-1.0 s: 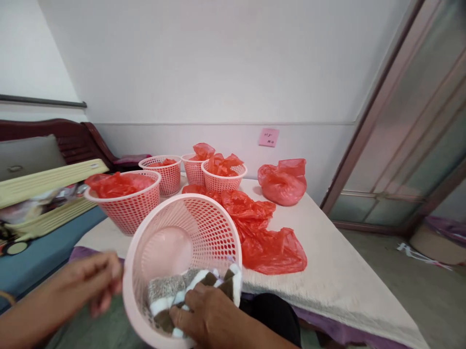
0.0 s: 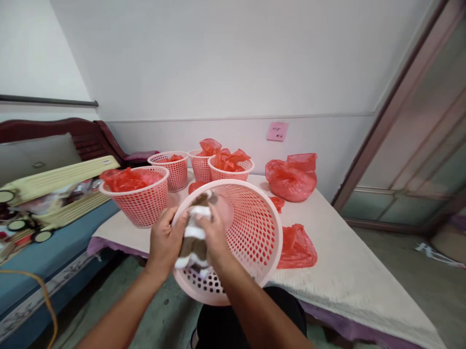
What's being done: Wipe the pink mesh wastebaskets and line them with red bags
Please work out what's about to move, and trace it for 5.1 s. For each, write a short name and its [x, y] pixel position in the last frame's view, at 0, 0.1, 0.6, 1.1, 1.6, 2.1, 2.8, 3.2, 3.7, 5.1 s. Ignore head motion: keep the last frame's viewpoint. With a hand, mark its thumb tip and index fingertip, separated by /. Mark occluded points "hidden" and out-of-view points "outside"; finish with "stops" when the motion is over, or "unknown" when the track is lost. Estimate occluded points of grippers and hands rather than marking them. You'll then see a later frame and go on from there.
pink mesh wastebasket: [229, 238] [224, 233] [222, 255] [225, 263] [204, 251] [176, 244] [161, 229] [157, 248] [166, 257] [180, 231]
brown and white striped cloth: [194, 236] [189, 241] [220, 236] [209, 248] [223, 249] [225, 271] [207, 253] [237, 243] [207, 226] [194, 259]
left hand: [185, 212]/[187, 210] [180, 222]/[182, 215] [181, 251]/[179, 242] [176, 260]/[179, 252] [168, 256]/[171, 248] [139, 241]/[131, 237] [157, 285]/[172, 276] [151, 267]/[152, 259] [160, 280]/[159, 263] [174, 238]/[180, 229]
right hand: [199, 214]/[203, 201] [181, 244]/[182, 218] [220, 222]/[223, 216] [212, 237]/[209, 229] [232, 233]/[228, 232] [241, 262]/[232, 249] [219, 244]/[217, 238] [235, 236]/[238, 225] [214, 247]/[207, 225] [185, 303]/[197, 262]

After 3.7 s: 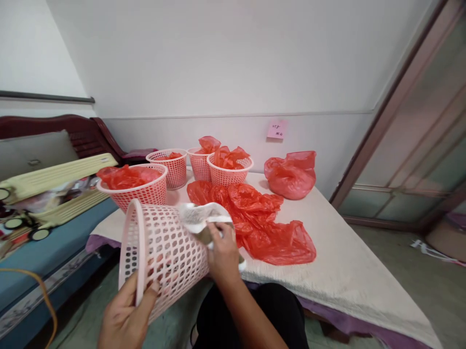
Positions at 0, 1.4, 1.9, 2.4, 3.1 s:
pink mesh wastebasket: [164, 254] [178, 229] [171, 247] [172, 241] [173, 228]
brown and white striped cloth: [205, 223] [193, 256] [209, 235] [219, 225] [162, 279]
left hand: [158, 277]/[157, 260] [172, 236]/[178, 226] [180, 306]/[195, 285] unknown
right hand: [212, 244]/[206, 223] [183, 299]/[195, 259] [204, 267]/[203, 237] [214, 255]/[214, 229] [169, 327]/[162, 282]

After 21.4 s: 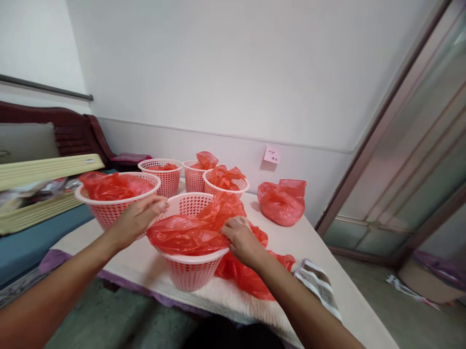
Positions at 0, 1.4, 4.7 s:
red plastic bag: [197, 228] [184, 256] [179, 301]
left hand: [170, 207]/[173, 207] [128, 248]/[130, 244] [199, 237]/[203, 237]
right hand: [233, 235]/[226, 241] [238, 285]/[225, 282] [239, 270]/[240, 244]

